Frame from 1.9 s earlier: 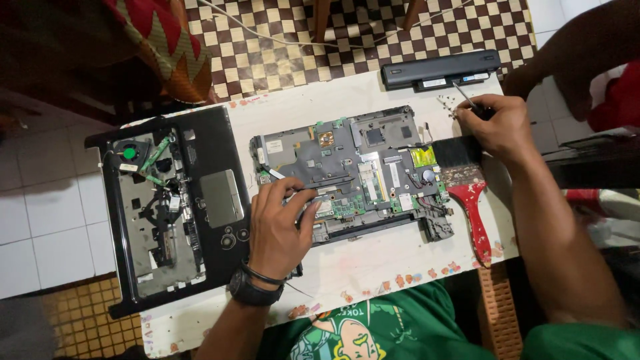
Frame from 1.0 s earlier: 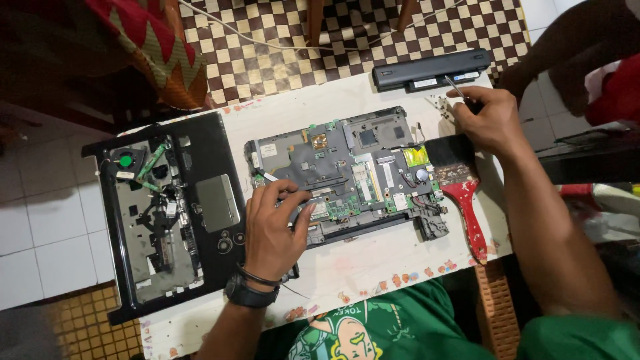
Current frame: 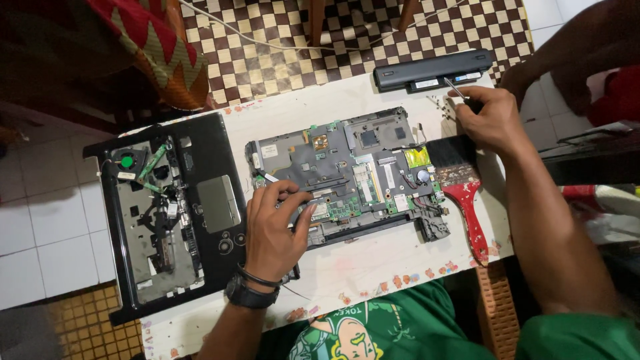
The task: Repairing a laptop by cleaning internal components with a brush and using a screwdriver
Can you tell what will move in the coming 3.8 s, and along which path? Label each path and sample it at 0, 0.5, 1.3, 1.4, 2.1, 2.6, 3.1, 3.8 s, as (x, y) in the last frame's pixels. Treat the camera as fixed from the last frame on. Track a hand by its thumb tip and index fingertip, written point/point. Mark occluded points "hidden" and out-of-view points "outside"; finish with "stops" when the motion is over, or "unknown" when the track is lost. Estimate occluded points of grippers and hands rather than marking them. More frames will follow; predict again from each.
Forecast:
right hand: (458, 110)/(450, 96) (460, 114)/(449, 105) (456, 114)/(445, 105) (458, 112)/(447, 104) (456, 117)/(447, 110) (459, 116)/(448, 110) (460, 115)/(451, 106) (459, 117)/(447, 102)

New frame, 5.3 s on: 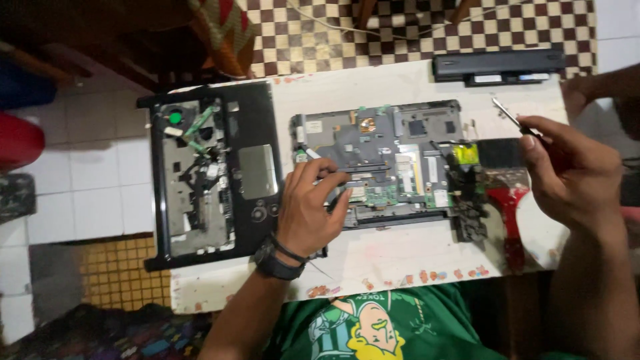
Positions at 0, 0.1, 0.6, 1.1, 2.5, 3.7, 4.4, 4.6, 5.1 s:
red and black screwdriver: (532, 133) (555, 136) (583, 120) (560, 119) (546, 122) (570, 122) (555, 119) stops
right hand: (527, 139)/(524, 123) (552, 135)/(565, 120) (580, 113)/(577, 109) (564, 116)/(564, 109) (550, 121)/(548, 112) (583, 112)/(587, 117) (562, 114)/(566, 115) stops

